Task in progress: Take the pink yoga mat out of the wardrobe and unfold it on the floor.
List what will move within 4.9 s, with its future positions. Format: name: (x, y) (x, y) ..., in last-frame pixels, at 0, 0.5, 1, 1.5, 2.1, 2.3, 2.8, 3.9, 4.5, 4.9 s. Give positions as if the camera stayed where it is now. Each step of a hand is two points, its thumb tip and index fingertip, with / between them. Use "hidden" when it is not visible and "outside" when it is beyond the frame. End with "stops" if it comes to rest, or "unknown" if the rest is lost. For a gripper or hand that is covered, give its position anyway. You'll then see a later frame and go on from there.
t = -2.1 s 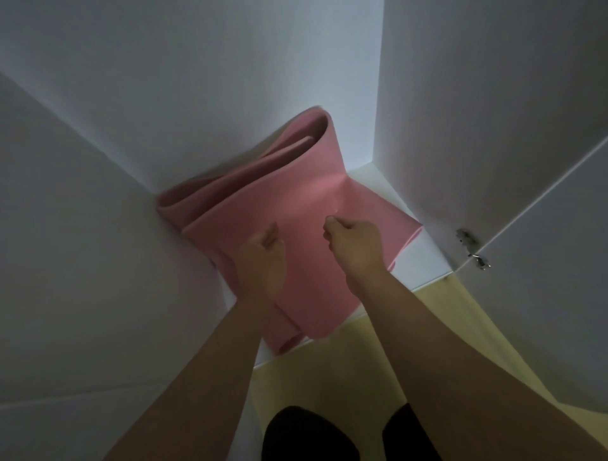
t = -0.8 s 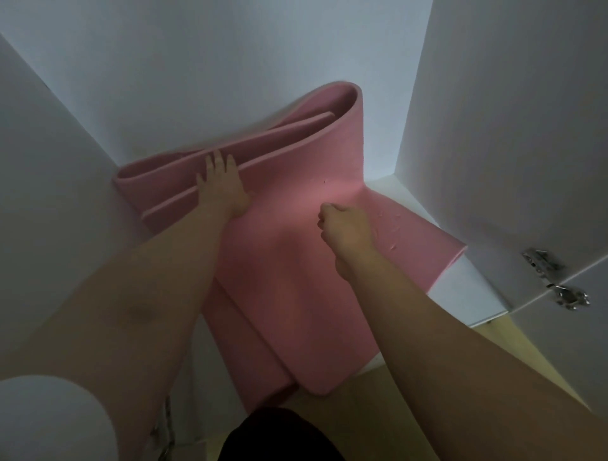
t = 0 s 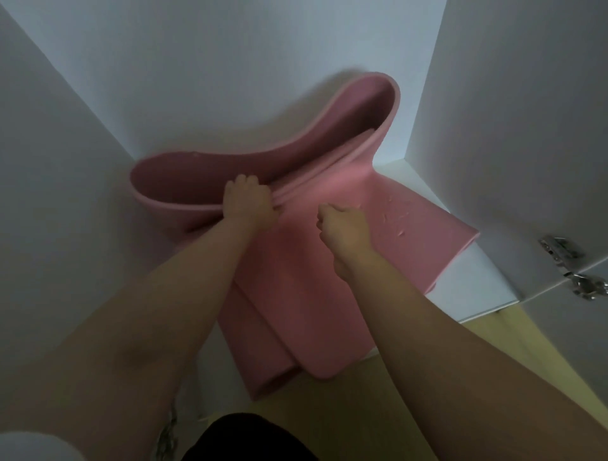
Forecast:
pink yoga mat: (299, 238) (316, 248) (323, 254) (321, 254) (322, 247) (322, 245) (320, 243) (317, 255) (314, 250) (307, 248)
left hand: (281, 209)/(260, 196) (302, 275)/(304, 262) (334, 261)/(328, 225) (339, 270)/(327, 240) (324, 253)/(319, 256) (328, 264)/(325, 266) (329, 288)/(326, 255) (363, 309)/(354, 275) (335, 305)/(340, 270) (333, 304)/(332, 271)
right hand: (320, 215)/(315, 226) (343, 238)/(348, 246) (348, 256)/(350, 255) (355, 266)/(353, 256) (356, 267)/(349, 253) (359, 268)/(349, 255) (396, 270)/(391, 267) (372, 286)/(366, 284) (388, 319)/(387, 317) (371, 302)/(361, 293)

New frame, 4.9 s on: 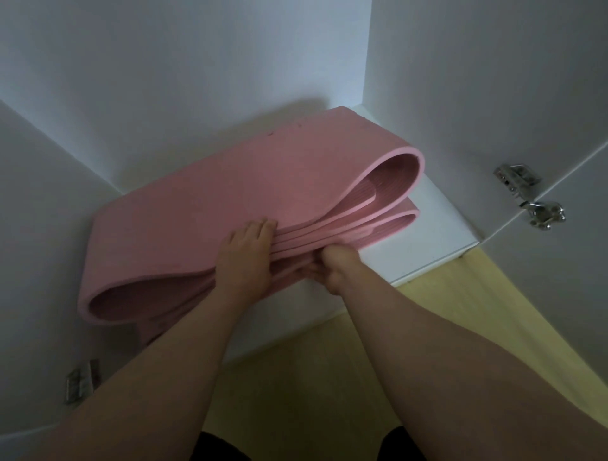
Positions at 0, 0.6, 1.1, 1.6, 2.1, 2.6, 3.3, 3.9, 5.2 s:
pink yoga mat: (257, 209) (258, 208) (254, 204) (253, 197) (250, 189) (242, 167) (236, 137) (247, 153) hidden
left hand: (270, 261)/(270, 225) (297, 283)/(262, 234) (266, 251)/(263, 222) (263, 244)/(263, 215) (286, 247)/(256, 200) (257, 215)/(248, 174) (269, 176)/(237, 147) (269, 190)/(245, 159) unknown
right hand: (319, 256)/(309, 247) (331, 239)/(318, 229) (329, 252)/(332, 255) (310, 238)/(311, 239) (295, 235)/(290, 224) (293, 209)/(292, 189) (273, 168)/(259, 114) (280, 179)/(275, 159) unknown

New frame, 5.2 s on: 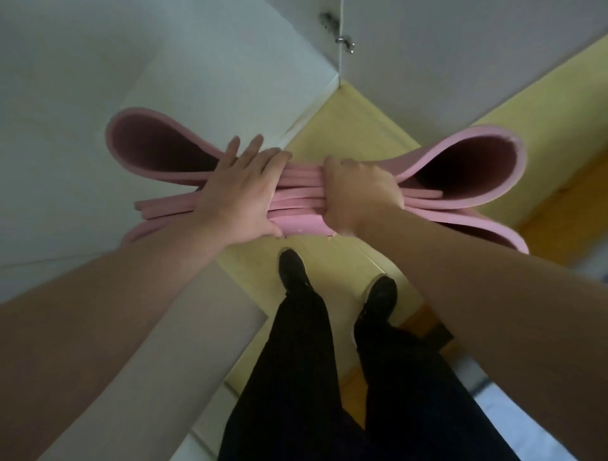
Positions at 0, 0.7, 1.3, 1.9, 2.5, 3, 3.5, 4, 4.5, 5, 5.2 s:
pink yoga mat: (304, 190) outside hidden hidden hidden hidden hidden hidden hidden hidden hidden
left hand: (281, 240)/(281, 153) outside unknown
right hand: (343, 201)/(334, 184) outside unknown

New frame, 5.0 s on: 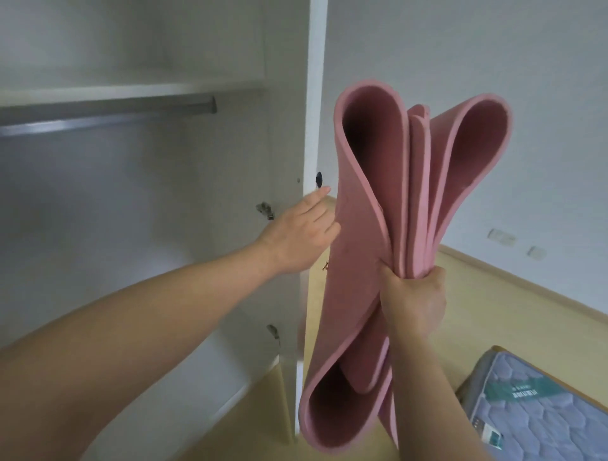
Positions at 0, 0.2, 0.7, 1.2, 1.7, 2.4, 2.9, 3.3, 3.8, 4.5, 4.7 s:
pink yoga mat: (385, 257) (361, 255) (321, 254) (301, 255) (293, 252) (292, 250) (288, 259) (268, 299) (219, 425) outside outside
white wardrobe door with black knob: (290, 166) (271, 159) (217, 167) (202, 165) (194, 161) (191, 160) (206, 175) stops
left hand: (317, 224)/(317, 227) (280, 229)/(289, 214) (204, 237)/(212, 201) (168, 238)/(182, 201) (157, 229)/(172, 190) (156, 227)/(172, 190) (193, 261)/(206, 229) (174, 309)/(195, 264) outside/(62, 454) unknown
right hand: (385, 258)/(417, 272) (359, 255)/(390, 268) (319, 252)/(349, 263) (293, 247)/(325, 259) (287, 246)/(317, 259) (285, 240)/(318, 255) (282, 254)/(320, 264) (257, 290)/(303, 294) (195, 435)/(269, 438) outside outside

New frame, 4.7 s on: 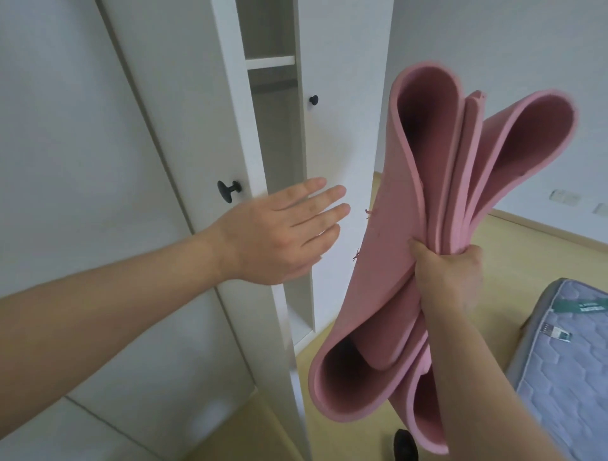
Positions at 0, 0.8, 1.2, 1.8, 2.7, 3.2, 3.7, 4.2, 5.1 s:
pink yoga mat: (418, 242) (444, 219) (446, 199) (441, 183) (401, 171) (388, 170) (407, 172) (482, 159) (577, 127)
white wardrobe door with black knob: (204, 171) (243, 139) (250, 126) (256, 126) (248, 119) (244, 118) (263, 131) (263, 131) hidden
left hand: (322, 237)/(329, 214) (369, 190)/(391, 174) (378, 170)/(398, 156) (361, 152)/(375, 137) (331, 157)/(338, 138) (325, 154)/(332, 136) (382, 151)/(384, 144) (462, 143)/(463, 147) (580, 107)/(577, 123)
right hand: (416, 236)/(451, 250) (441, 206)/(473, 223) (440, 191)/(471, 206) (439, 174)/(464, 187) (399, 164)/(421, 177) (387, 162)/(409, 177) (406, 164)/(427, 178) (481, 152)/(499, 162) (574, 125)/(590, 128)

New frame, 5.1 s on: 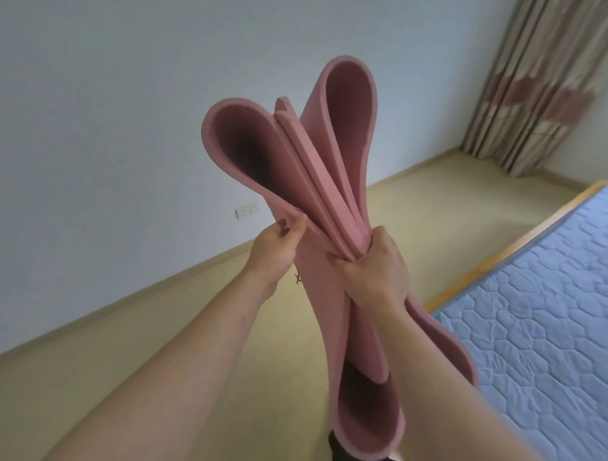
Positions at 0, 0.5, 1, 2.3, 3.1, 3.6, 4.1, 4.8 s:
pink yoga mat: (337, 252) (351, 148) (378, 109) (434, 110) (437, 175) (440, 196) (441, 188) (447, 189)
left hand: (305, 213)/(304, 225) (339, 125)/(340, 136) (375, 84)/(372, 106) (423, 104)/(420, 116) (434, 177)/(432, 177) (439, 199)/(434, 201) (443, 200)/(443, 198) (448, 193)/(448, 196)
right hand: (334, 254)/(364, 248) (350, 148)/(367, 144) (375, 112)/(389, 109) (433, 110)/(433, 109) (442, 177)/(436, 173) (448, 197)/(440, 192) (452, 199)/(447, 189) (456, 198)/(454, 201)

